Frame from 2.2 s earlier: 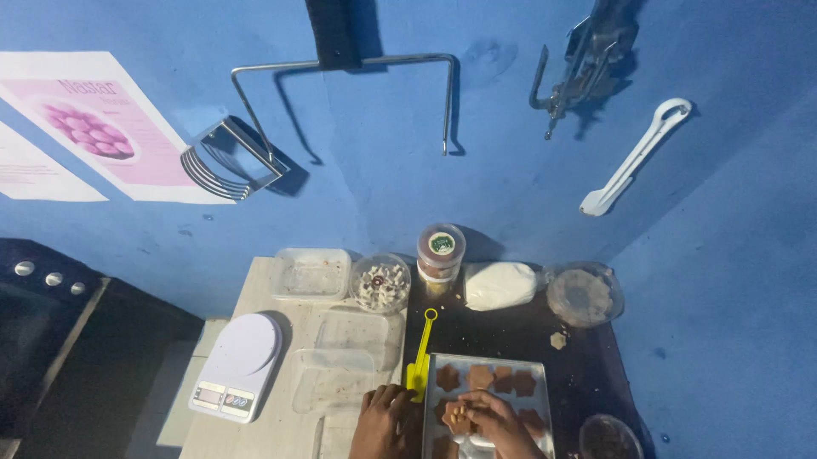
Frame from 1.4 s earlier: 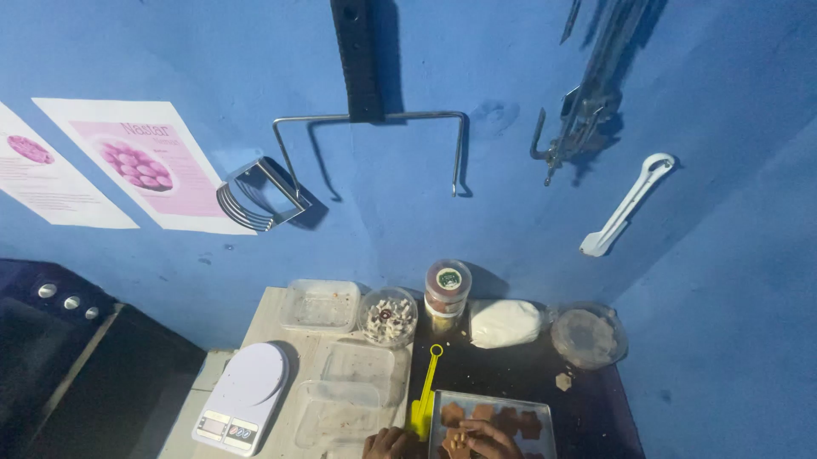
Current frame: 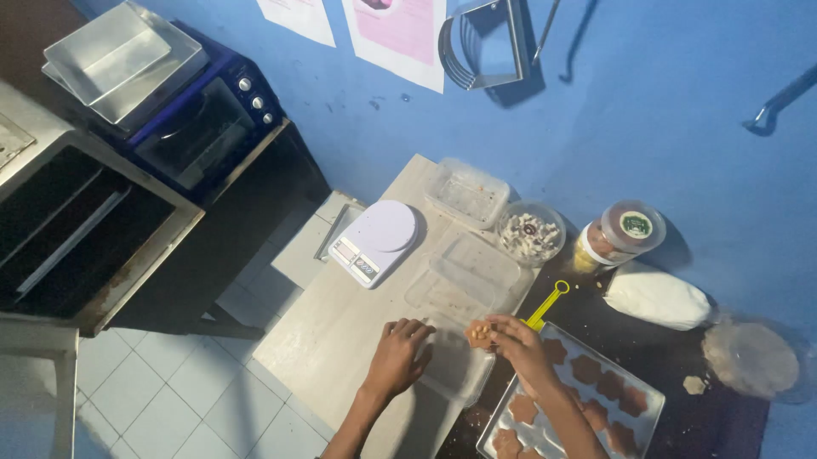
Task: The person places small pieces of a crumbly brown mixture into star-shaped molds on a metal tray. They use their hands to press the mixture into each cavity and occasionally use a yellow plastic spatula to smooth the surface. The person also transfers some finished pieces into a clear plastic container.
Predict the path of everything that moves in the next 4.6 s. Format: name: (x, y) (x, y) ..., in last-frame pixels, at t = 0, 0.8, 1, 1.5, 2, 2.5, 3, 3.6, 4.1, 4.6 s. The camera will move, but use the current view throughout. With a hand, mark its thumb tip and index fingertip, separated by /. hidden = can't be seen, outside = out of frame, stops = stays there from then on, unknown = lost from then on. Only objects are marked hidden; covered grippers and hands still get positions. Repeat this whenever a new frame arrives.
star-shaped brown cookie with nut topping: (480, 334) (425, 353) (418, 350) (412, 356) (433, 366) (457, 378) stops
left hand: (429, 351)/(433, 331) (395, 344)/(400, 325) (396, 350)/(396, 326) (396, 347)/(398, 329) (423, 344)/(428, 328) outside/(592, 446) outside outside/(631, 446) outside/(635, 456) outside
right hand: (494, 333)/(488, 320) (430, 356)/(424, 342) (418, 353)/(416, 341) (423, 363)/(420, 342) (446, 369)/(445, 345) (607, 445)/(615, 422) outside outside outside outside

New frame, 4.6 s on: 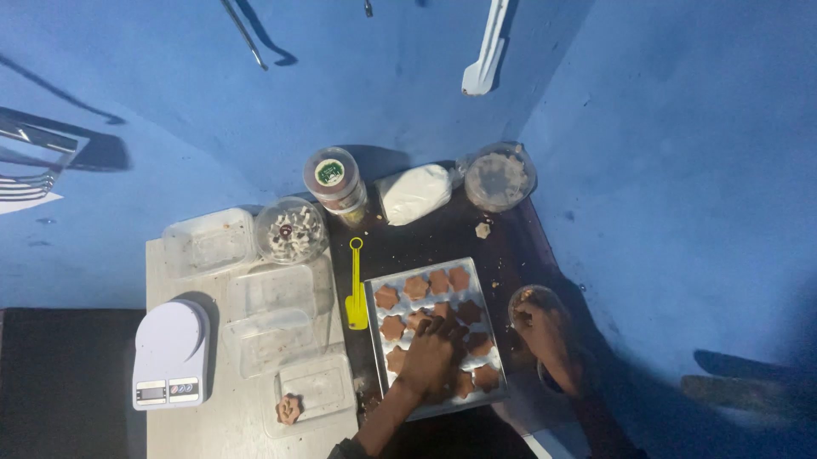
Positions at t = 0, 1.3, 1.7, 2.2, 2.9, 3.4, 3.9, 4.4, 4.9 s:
left hand: (456, 358)/(463, 341) (401, 374)/(400, 333) (407, 371)/(410, 347) (410, 380)/(414, 352) (421, 377)/(420, 350) (429, 371)/(438, 348) (457, 359)/(470, 337) (444, 370)/(457, 338) (440, 364)/(450, 339)
right hand: (515, 318)/(516, 311) (459, 350)/(454, 341) (457, 349)/(449, 340) (452, 354)/(450, 345) (454, 352)/(453, 350) (470, 347)/(470, 339) (531, 325)/(530, 308) (534, 317)/(535, 304) (514, 321)/(513, 314)

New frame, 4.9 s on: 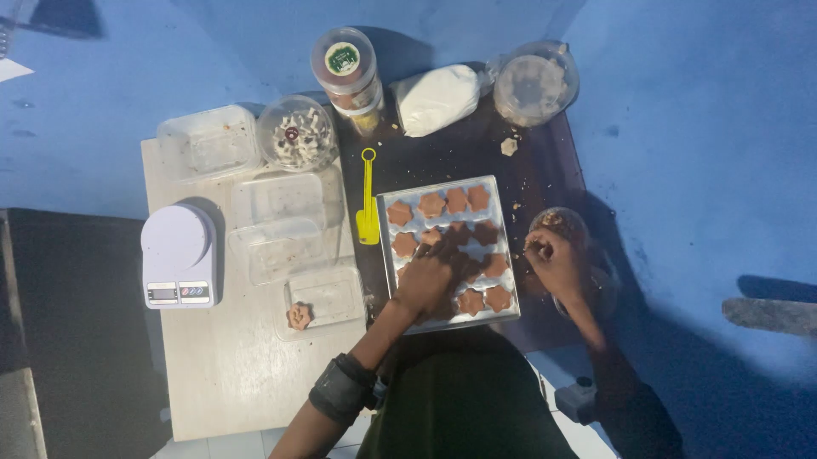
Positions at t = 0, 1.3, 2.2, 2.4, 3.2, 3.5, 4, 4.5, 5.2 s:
left hand: (451, 283)/(463, 259) (433, 288)/(447, 265) (434, 293)/(452, 268) (434, 296)/(448, 273) (450, 291)/(454, 274) (439, 301)/(440, 291) (430, 299)/(451, 277) (455, 278)/(466, 261) (508, 262)/(502, 251)
right hand: (530, 245)/(529, 238) (472, 274)/(472, 268) (473, 277)/(474, 270) (473, 277)/(475, 270) (476, 276)/(478, 269) (478, 278)/(479, 267) (505, 266)/(505, 259) (542, 240)/(542, 233) (538, 238)/(542, 229)

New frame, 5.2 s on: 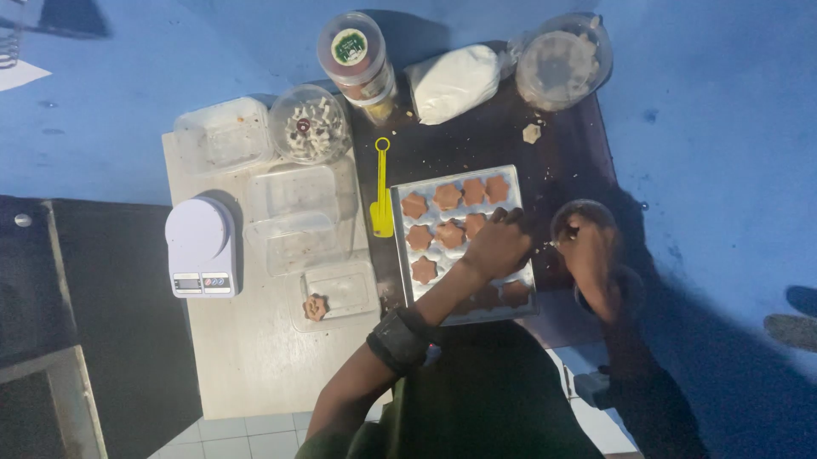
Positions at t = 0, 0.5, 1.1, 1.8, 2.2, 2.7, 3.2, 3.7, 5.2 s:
left hand: (525, 256)/(520, 244) (486, 233)/(495, 214) (470, 260)/(477, 234) (476, 261)/(479, 241) (481, 263)/(479, 244) (480, 264)/(482, 245) (477, 264)/(483, 246) (483, 261)/(486, 243) (436, 295)/(455, 266)
right hand: (560, 229)/(564, 220) (551, 236)/(555, 229) (571, 233)/(569, 221) (553, 235)/(554, 224) (555, 228)/(561, 215) (550, 224)/(553, 218) (545, 229)/(547, 221) (536, 234)/(543, 227) (474, 273)/(474, 264)

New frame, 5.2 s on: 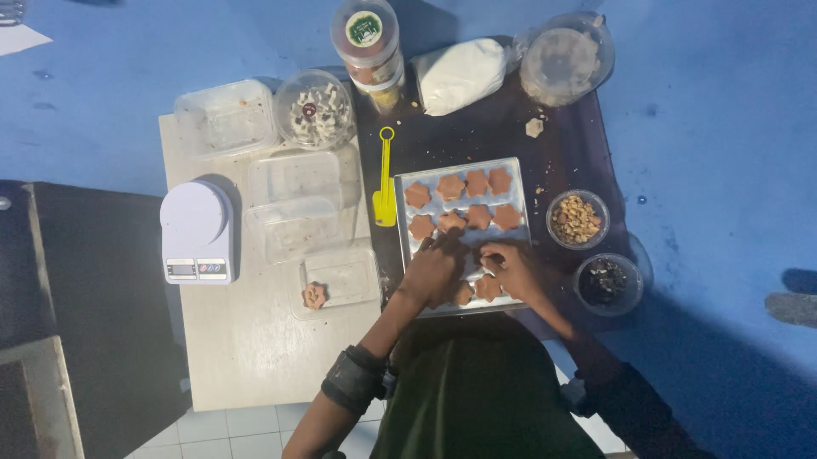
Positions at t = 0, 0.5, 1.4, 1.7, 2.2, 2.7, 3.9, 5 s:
left hand: (443, 282)/(463, 253) (446, 281)/(465, 249) (455, 264)/(467, 243) (464, 273)/(465, 256) (512, 246)/(524, 229) (525, 253)/(530, 240) (490, 238)/(495, 222) (489, 248)/(492, 234)
right hand: (481, 262)/(480, 253) (484, 260)/(486, 240) (484, 257)/(488, 240) (490, 258)/(495, 242) (573, 224)/(577, 213) (562, 218)/(566, 202) (569, 215)/(573, 208) (498, 252)/(496, 246)

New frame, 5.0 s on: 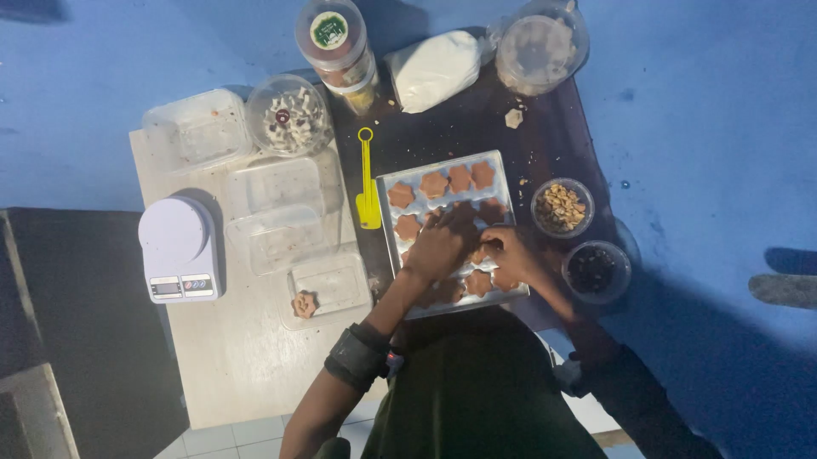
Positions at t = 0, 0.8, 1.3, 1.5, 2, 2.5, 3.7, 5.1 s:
yellow plastic spatula: (366, 182) (366, 182) (366, 182) (366, 182) (366, 182) (366, 182) (363, 153) (374, 171)
clear rectangular plastic container: (329, 284) (329, 284) (329, 284) (329, 284) (329, 284) (329, 284) (329, 284) (310, 270)
clear rectangular plastic container: (281, 238) (281, 238) (281, 238) (281, 238) (281, 238) (281, 238) (281, 238) (254, 229)
left hand: (472, 245)/(474, 231) (466, 246)/(475, 227) (469, 247)/(473, 233) (455, 246)/(466, 227) (450, 250)/(461, 229) (444, 254)/(454, 231) (367, 179)/(357, 156) (374, 157)/(364, 163)
right hand: (482, 248)/(480, 242) (475, 252)/(475, 246) (482, 246)/(485, 240) (485, 245)/(486, 240) (488, 244)/(483, 235) (483, 255)/(480, 243) (430, 208)/(428, 190) (442, 211)/(438, 196)

